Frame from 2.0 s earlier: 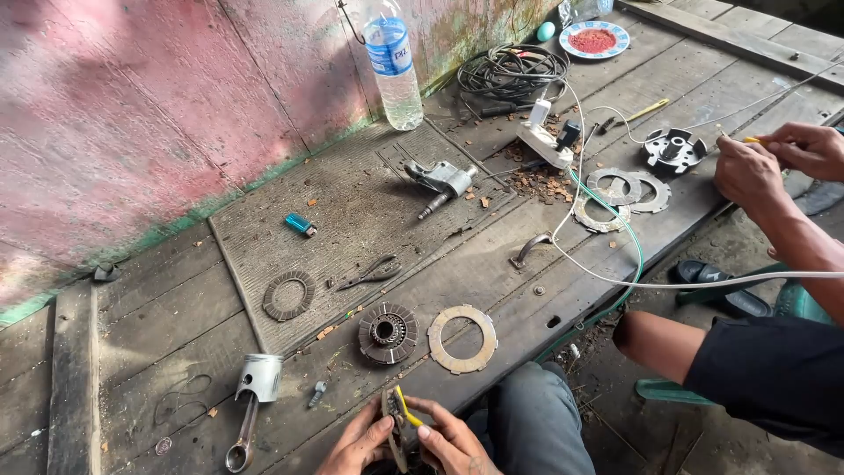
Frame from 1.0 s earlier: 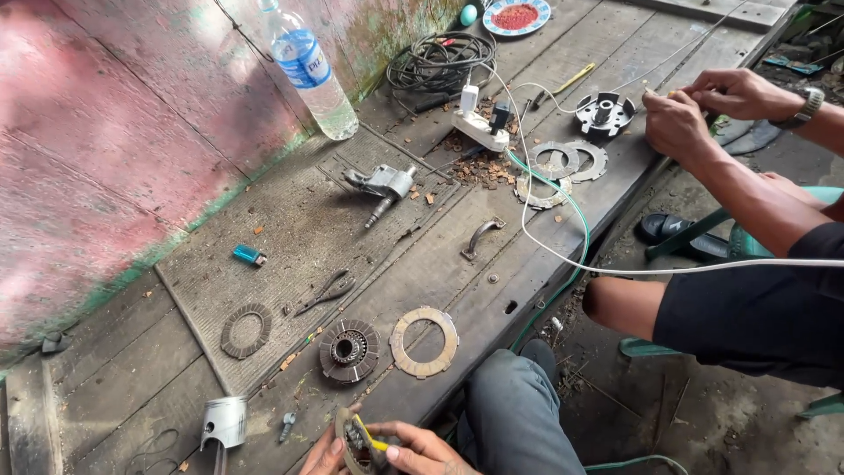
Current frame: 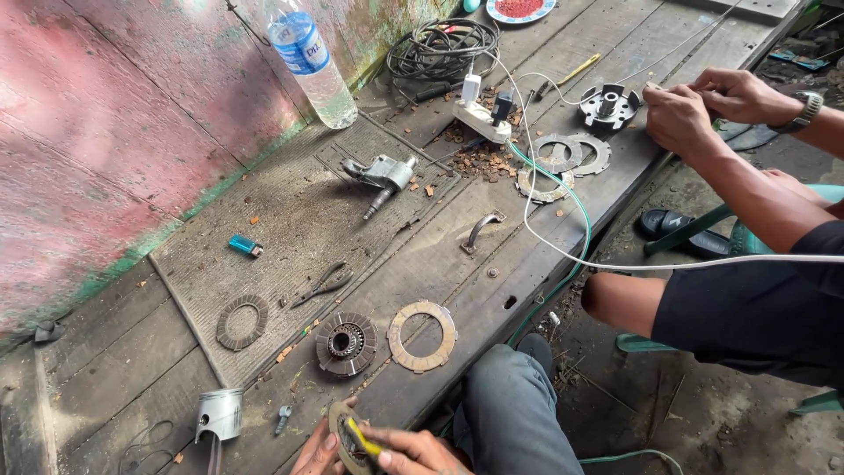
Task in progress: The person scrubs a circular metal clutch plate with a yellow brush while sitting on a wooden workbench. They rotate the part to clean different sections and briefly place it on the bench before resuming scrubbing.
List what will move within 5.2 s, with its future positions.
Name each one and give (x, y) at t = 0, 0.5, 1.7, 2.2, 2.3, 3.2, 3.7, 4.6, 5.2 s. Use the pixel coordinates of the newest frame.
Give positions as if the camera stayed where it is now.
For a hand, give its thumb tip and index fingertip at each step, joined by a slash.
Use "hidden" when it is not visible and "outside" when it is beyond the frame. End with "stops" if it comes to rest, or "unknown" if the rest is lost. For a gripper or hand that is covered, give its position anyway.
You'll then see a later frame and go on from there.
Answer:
round toothed metal clutch plate: (352, 441) (352, 442) (365, 448) (365, 452) (365, 454) (291, 466) outside outside (248, 474)
yellow-handled brush: (371, 447) (383, 418) (381, 448) (387, 444) (389, 445) (411, 439) (273, 388) (259, 443) (275, 417)
left hand: (336, 434)/(355, 404) (329, 431)/(354, 401) (354, 437)/(368, 407) (358, 438)/(375, 416) (356, 442)/(377, 419) outside/(283, 408) outside/(179, 428) outside/(280, 427) outside/(264, 414)
right hand: (380, 456)/(359, 428) (391, 427)/(370, 404) (386, 453)/(359, 434) (391, 451)/(373, 425) (391, 450)/(370, 428) (403, 429)/(390, 397) (282, 406)/(274, 384) (255, 447)/(264, 443) (268, 419)/(275, 417)

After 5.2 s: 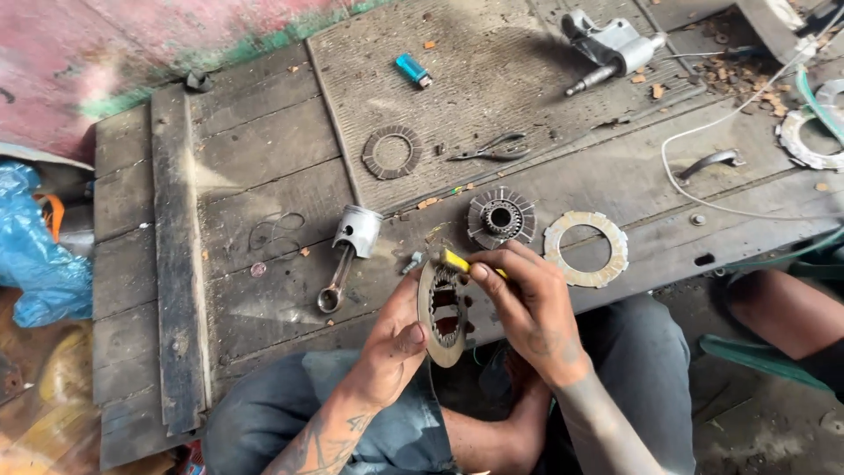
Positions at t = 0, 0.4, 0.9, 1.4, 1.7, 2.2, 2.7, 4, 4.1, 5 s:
round toothed metal clutch plate: (442, 310) (445, 313) (459, 323) (453, 328) (456, 330) (454, 339) (456, 338) (458, 333) (456, 337) (458, 341)
yellow-handled brush: (475, 268) (467, 302) (482, 313) (495, 302) (499, 299) (493, 311) (499, 308) (520, 286) (498, 313) (490, 319)
left hand: (423, 328)/(451, 258) (424, 323)/(453, 263) (429, 321)/(477, 286) (423, 288)/(479, 301) (428, 285)/(489, 315) (437, 287)/(496, 315) (433, 286)/(489, 319) (435, 283)/(488, 335) (438, 287)/(492, 314) (443, 288)/(498, 308)
right hand: (474, 267)/(467, 267) (473, 301)/(461, 294) (487, 316)/(468, 305) (481, 309)/(466, 296) (484, 307)/(469, 294) (472, 327)/(456, 306) (475, 324)/(461, 305) (493, 293)/(488, 283) (472, 329)/(461, 312) (470, 335)/(457, 322)

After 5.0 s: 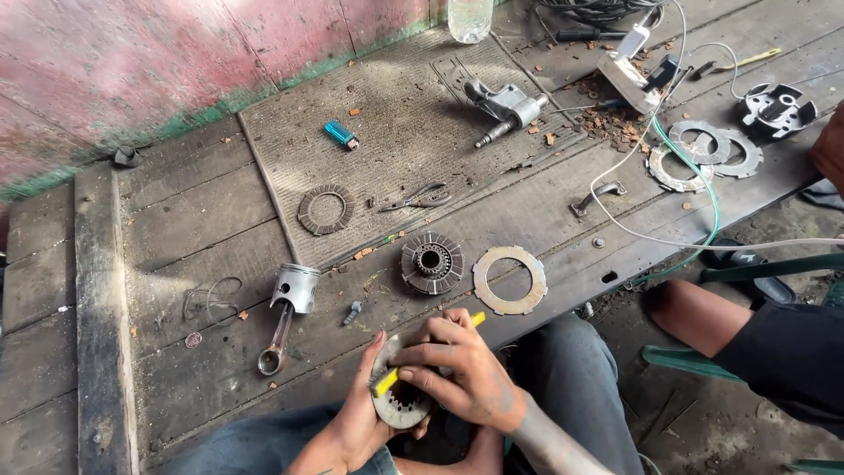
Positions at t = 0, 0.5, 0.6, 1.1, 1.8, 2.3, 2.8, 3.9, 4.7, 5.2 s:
round toothed metal clutch plate: (402, 384) (404, 385) (406, 385) (405, 381) (404, 368) stops
yellow-handled brush: (422, 356) (441, 333) (419, 362) (437, 339) (447, 323) (443, 346) (449, 340) (427, 367) stops
left hand: (383, 333)/(437, 346) (381, 332)/(433, 380) (386, 333)/(445, 364) (382, 331)/(438, 376) (374, 334)/(434, 341) (374, 330)/(427, 343) (379, 328)/(434, 350) (377, 333)/(422, 353) stops
right hand: (403, 375)/(393, 364) (417, 346)/(412, 334) (402, 380)/(389, 369) (414, 354)/(408, 343) (437, 329)/(433, 315) (411, 357)/(409, 338) (417, 345)/(415, 329) (399, 373)/(393, 368) (402, 380)/(394, 362) (402, 380)/(396, 357)

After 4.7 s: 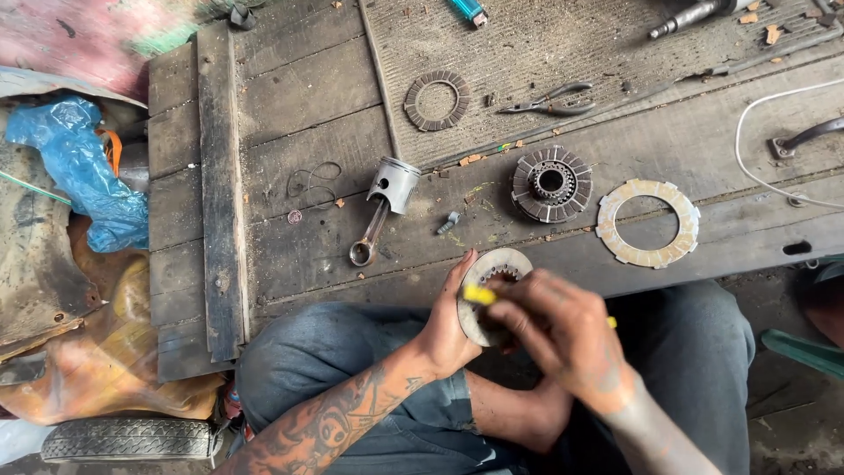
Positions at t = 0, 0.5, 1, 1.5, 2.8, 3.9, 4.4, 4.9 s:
round toothed metal clutch plate: (496, 297) (496, 299) (497, 295) (492, 291) (509, 297) (491, 288) (481, 268) (479, 260)
yellow-handled brush: (527, 306) (534, 306) (532, 317) (602, 235) (525, 304) (669, 228) (600, 280) (569, 301)
left hand: (467, 252)/(517, 284) (465, 255)/(516, 283) (466, 255)/(515, 281) (454, 276)/(529, 247) (475, 317)/(523, 239) (439, 260)/(541, 263) (462, 268)/(503, 246) (462, 283)/(470, 253)
right hand: (496, 315)/(489, 292) (496, 315)/(493, 288) (489, 327)/(491, 306) (601, 236)/(603, 234) (518, 302)/(513, 297) (673, 223)/(673, 219) (587, 283)/(597, 266) (531, 303)/(528, 290)

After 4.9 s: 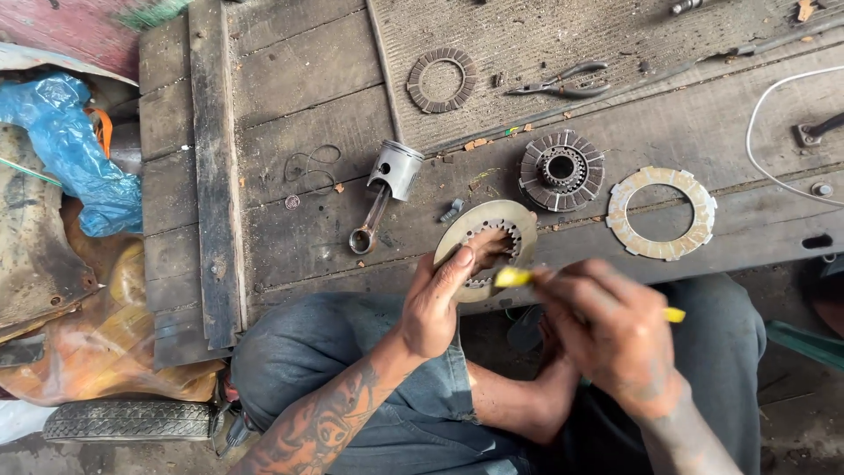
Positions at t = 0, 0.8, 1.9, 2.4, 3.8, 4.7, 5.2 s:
round toothed metal clutch plate: (485, 251) (482, 235) (452, 251) stops
yellow-handled brush: (580, 294) (614, 241) (511, 282) (522, 273) (493, 304) (540, 275) (543, 274)
left hand: (467, 274)/(477, 243) (469, 242)/(495, 211) (421, 246)/(454, 199) (404, 229)/(460, 183) (410, 227)/(459, 181) (411, 232)/(463, 193) (411, 233)/(458, 194)
right hand: (539, 295)/(536, 282) (603, 241)/(605, 235) (505, 292)/(502, 281) (513, 281)/(513, 273) (485, 317)/(477, 302) (517, 273)/(522, 265) (521, 268)/(522, 259)

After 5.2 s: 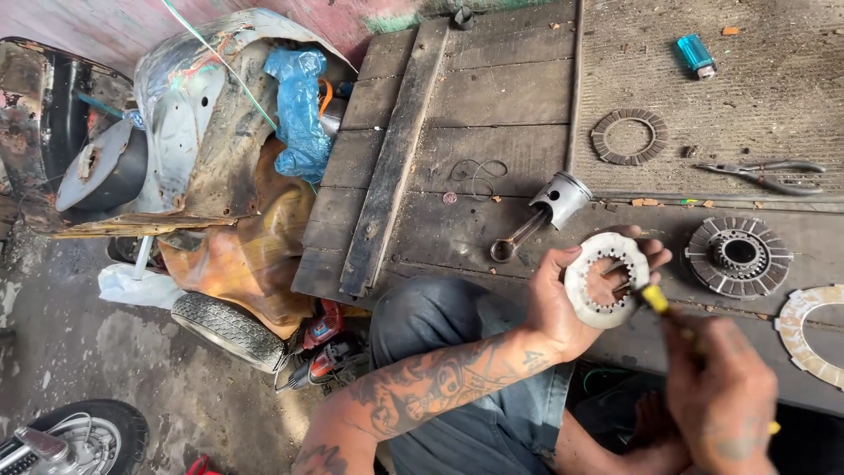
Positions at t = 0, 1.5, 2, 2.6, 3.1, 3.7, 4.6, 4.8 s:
round toothed metal clutch plate: (607, 280) (608, 280) (680, 349) (631, 330) (631, 330) (634, 327) (625, 325) (634, 326)
yellow-handled brush: (692, 340) (699, 350) (811, 325) (827, 394) (660, 344) (689, 331) outside (813, 403)
left hand: (579, 253)/(638, 234) (580, 253)/(639, 238) (697, 373)/(736, 317) (594, 374)/(611, 278) (591, 389)/(608, 311) (610, 389)/(613, 308) (655, 377)/(616, 324) (647, 373)/(618, 316)
right hand: (668, 326)/(673, 318) (662, 322)/(669, 331) (801, 318)/(804, 312) (832, 354)/(824, 321) (663, 378)/(656, 340) (690, 348)/(686, 315) outside (814, 421)/(815, 401)

